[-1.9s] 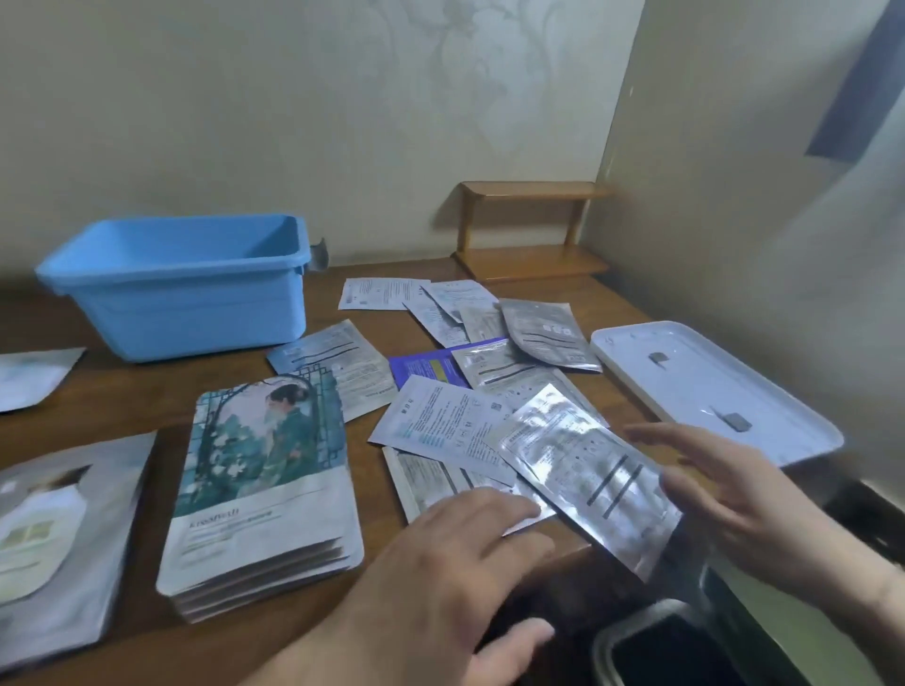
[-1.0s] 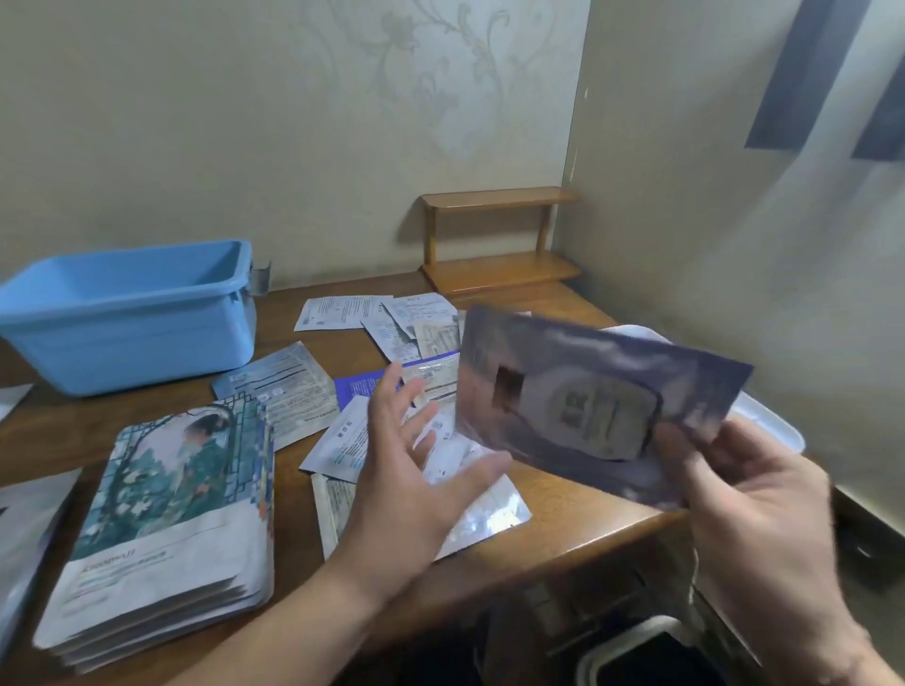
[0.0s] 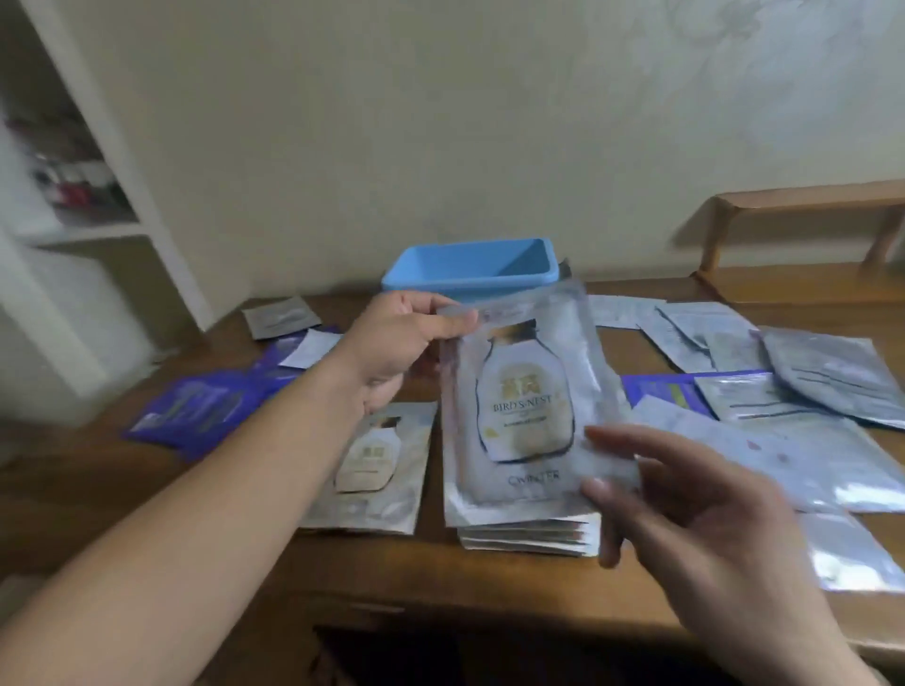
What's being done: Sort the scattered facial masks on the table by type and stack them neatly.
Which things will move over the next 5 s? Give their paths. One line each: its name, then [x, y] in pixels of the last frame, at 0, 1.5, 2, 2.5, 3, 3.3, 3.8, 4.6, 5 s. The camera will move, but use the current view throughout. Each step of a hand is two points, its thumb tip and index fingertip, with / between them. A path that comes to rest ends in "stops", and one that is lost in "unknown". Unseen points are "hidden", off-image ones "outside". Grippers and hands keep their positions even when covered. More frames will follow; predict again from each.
silver bird's nest mask packet: [529, 407] [371, 460] [383, 454] stops
silver bird's nest mask packet: [841, 552] [841, 552] [841, 552] [746, 544] [818, 555] [775, 570] [821, 475] [660, 384] [376, 421]
white mask packet with printed text: [735, 446] [735, 446] [735, 446] [712, 428] [661, 405] stops
left hand: [478, 322]/[471, 323] [371, 401]/[373, 400] [517, 386]/[514, 351] [742, 480]/[781, 475] [819, 625]/[807, 497] [785, 633]/[811, 520] [762, 447]/[796, 463] [584, 410]/[589, 388] [305, 462]/[310, 450]
right hand: [580, 496]/[574, 447] [423, 594]/[410, 543] [598, 510]/[601, 507] [780, 607]/[772, 545] [790, 635]/[797, 592] [848, 653]/[800, 618] [886, 488]/[869, 487] [712, 327]/[698, 317] [412, 364]/[413, 357]

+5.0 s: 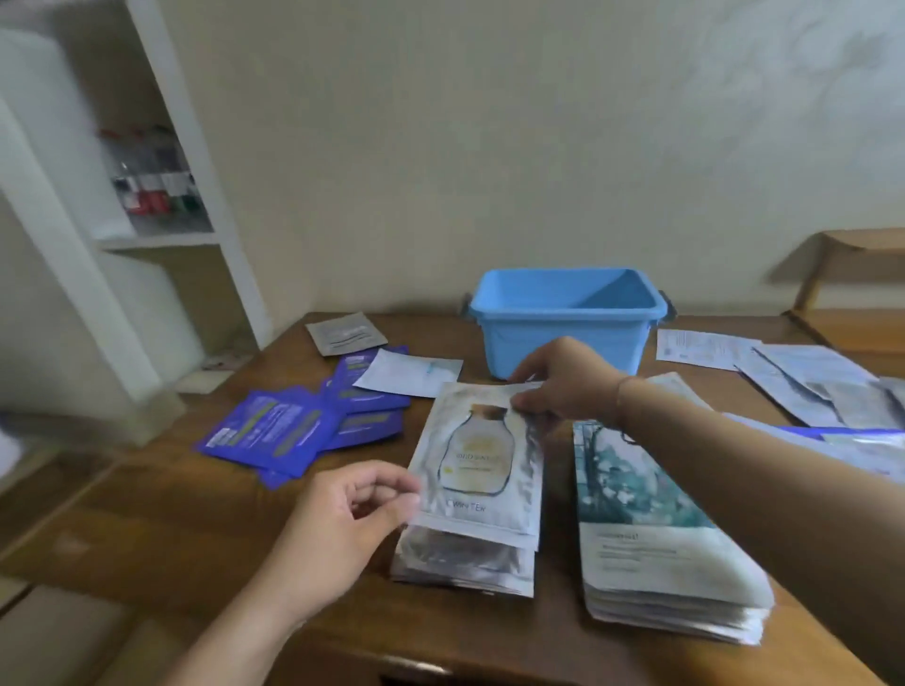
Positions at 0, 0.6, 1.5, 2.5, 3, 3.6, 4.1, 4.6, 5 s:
silver bird's nest mask packet: [478, 460] [483, 496] [463, 482] [463, 482] [463, 482] [463, 482] [463, 482] [463, 482] hidden
silver bird's nest mask packet: outside outside outside outside outside outside [748, 413] [465, 471] [467, 495]
left hand: [416, 503]/[425, 492] [427, 586]/[422, 538] [886, 658]/[847, 597] outside outside outside [703, 335]/[699, 317] [433, 417]/[427, 386] [449, 432]/[444, 408]
right hand: [515, 400]/[514, 392] [496, 433]/[521, 439] [837, 493]/[827, 476] outside outside outside outside [490, 507]/[485, 469] [485, 534]/[481, 490]

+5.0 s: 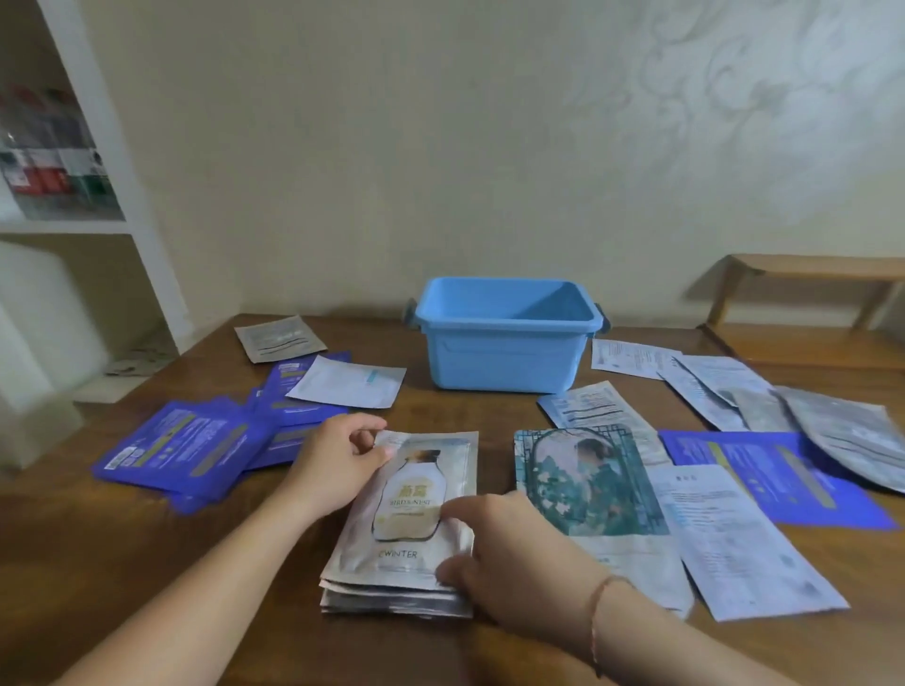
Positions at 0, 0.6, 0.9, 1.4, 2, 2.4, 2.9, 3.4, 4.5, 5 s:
silver bird's nest mask packet: [410, 509] [436, 442] [436, 442] [436, 442] [436, 442] [436, 442] [436, 442] hidden hidden hidden
silver bird's nest mask packet: [853, 431] [853, 431] [884, 434] [877, 533] outside [819, 487] [437, 467] [424, 500] [415, 533] [411, 524]
left hand: [391, 445]/[387, 419] [784, 454]/[775, 431] [820, 426]/[812, 430] [851, 466]/[851, 452] outside/[904, 449] [793, 405]/[787, 388] [419, 405]/[429, 385] [426, 435]/[431, 428] [493, 506]/[483, 439] [489, 504]/[479, 432]
right hand: [428, 554]/[424, 506] [877, 486]/[858, 469] outside outside outside outside [528, 552]/[495, 531] [448, 561]/[463, 563] [452, 613]/[461, 604] [445, 620]/[461, 620]

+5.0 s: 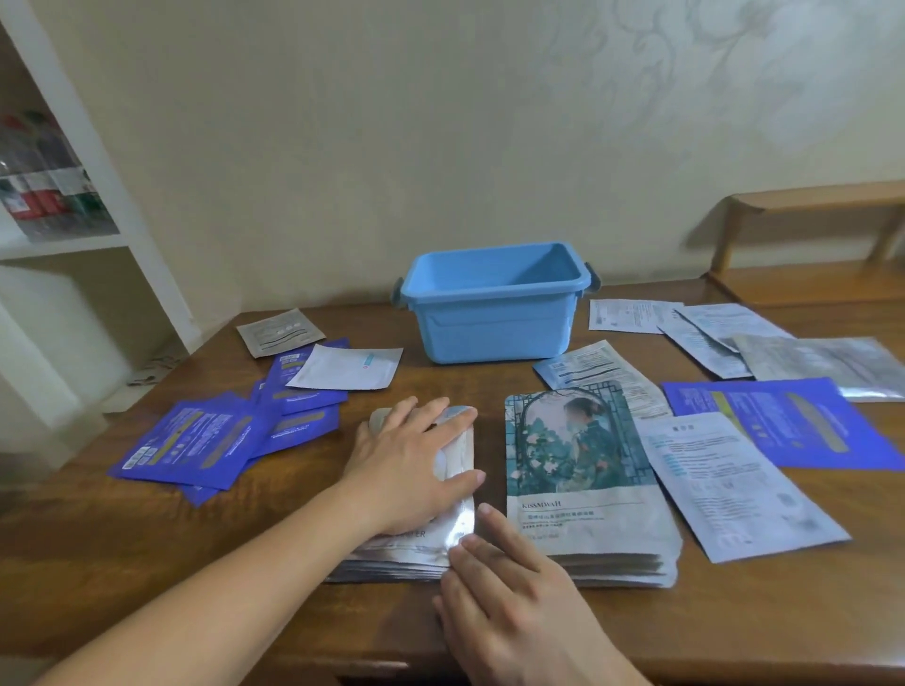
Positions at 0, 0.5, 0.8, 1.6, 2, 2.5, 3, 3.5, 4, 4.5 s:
silver bird's nest mask packet: [413, 495] [421, 448] [421, 448] [421, 448] [421, 448] [421, 448] [421, 448] hidden hidden hidden
silver bird's nest mask packet: [823, 364] [823, 364] [798, 376] [775, 349] [791, 377] [755, 378] [605, 375] [428, 456] [427, 492] [419, 496]
left hand: [482, 469]/[471, 401] [659, 365]/[648, 330] [804, 351]/[764, 324] [800, 319]/[812, 302] [752, 361]/[814, 362] [760, 309]/[758, 307] [603, 308]/[608, 296] [414, 388]/[420, 383] [476, 425]/[474, 393] [472, 429]/[467, 396]
right hand: [440, 580]/[459, 580] [787, 435]/[778, 401] [838, 412]/[837, 400] [861, 391]/[852, 392] outside/[885, 375] outside/[878, 368] [700, 479]/[699, 391] [476, 510]/[461, 488] [428, 564]/[442, 511] [430, 618]/[453, 525]

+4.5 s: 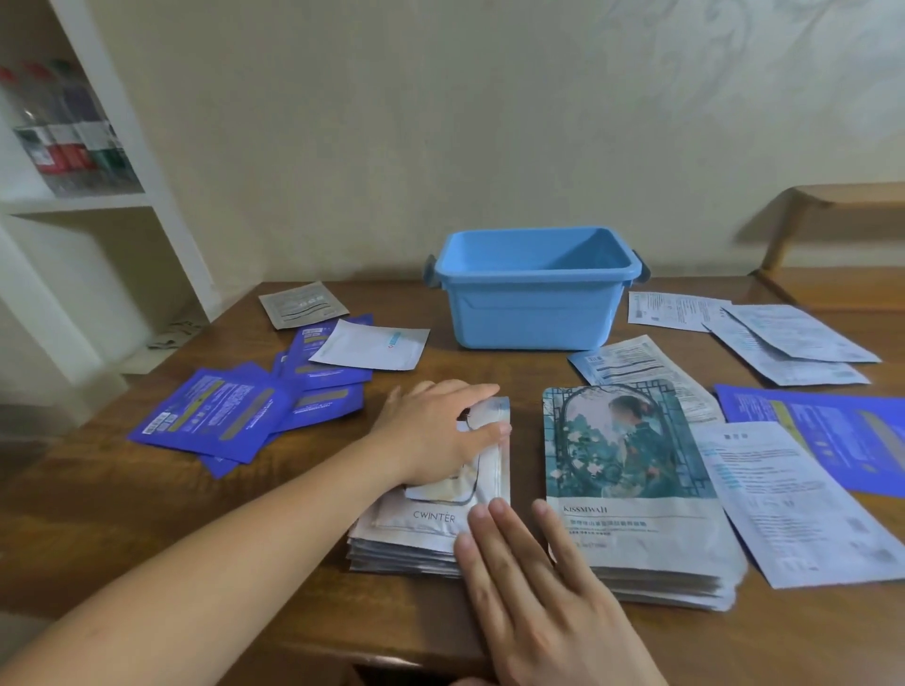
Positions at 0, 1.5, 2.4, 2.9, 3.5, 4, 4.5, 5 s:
silver bird's nest mask packet: [438, 484] [426, 516] [426, 516] [426, 516] [426, 516] hidden hidden hidden
silver bird's nest mask packet: [643, 368] [648, 381] [721, 345] [725, 332] [484, 413] [446, 464] [436, 488] [438, 482]
left hand: [507, 421]/[499, 385] [616, 369]/[616, 395] [655, 256]/[702, 305] [701, 312]/[680, 250] [435, 361]/[437, 330] [404, 412]/[392, 376] [475, 430]/[498, 392] [502, 413]/[518, 371]
right hand: [458, 621]/[485, 523] [697, 368]/[717, 384] [826, 310]/[818, 324] [785, 335]/[780, 319] [531, 397]/[532, 336] [475, 445]/[478, 407] [454, 528]/[498, 465] [455, 524]/[504, 466]

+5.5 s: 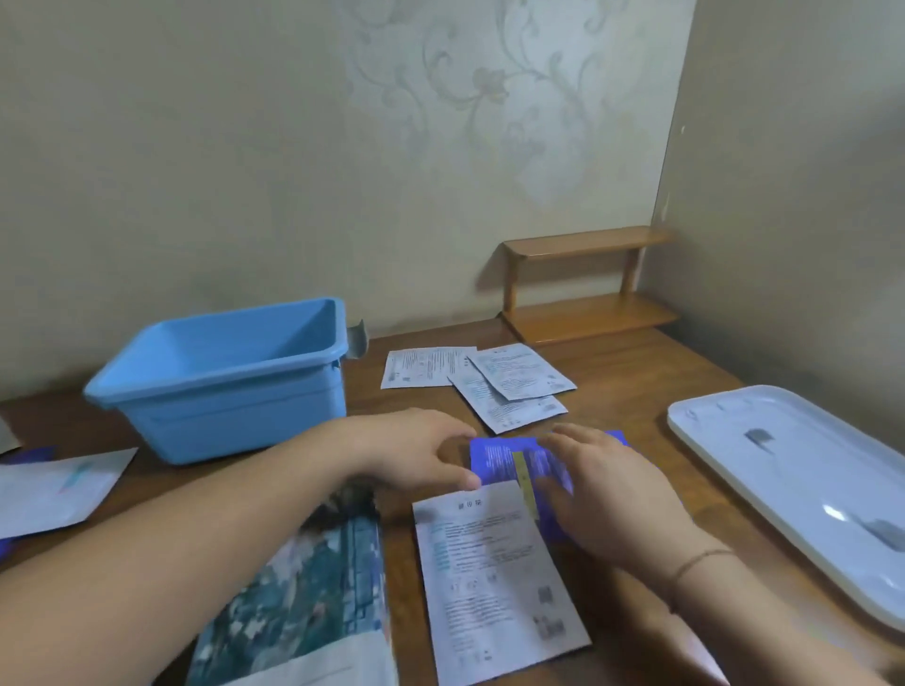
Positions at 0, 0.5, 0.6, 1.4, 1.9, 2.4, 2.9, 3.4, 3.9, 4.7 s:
silver bird's nest mask packet: outside outside outside outside outside outside outside outside outside [143, 583]
purple mask packet: [530, 474] [572, 483] [573, 487] [594, 460] hidden hidden hidden hidden hidden hidden
left hand: [481, 478]/[482, 438] [518, 447]/[513, 435] [521, 439]/[516, 428] [503, 473]/[478, 447] [287, 456]/[288, 424] outside outside outside outside [44, 521]/[56, 511]
right hand: [531, 467]/[528, 437] [567, 469]/[570, 411] [581, 465]/[583, 426] [511, 532]/[517, 510] unknown

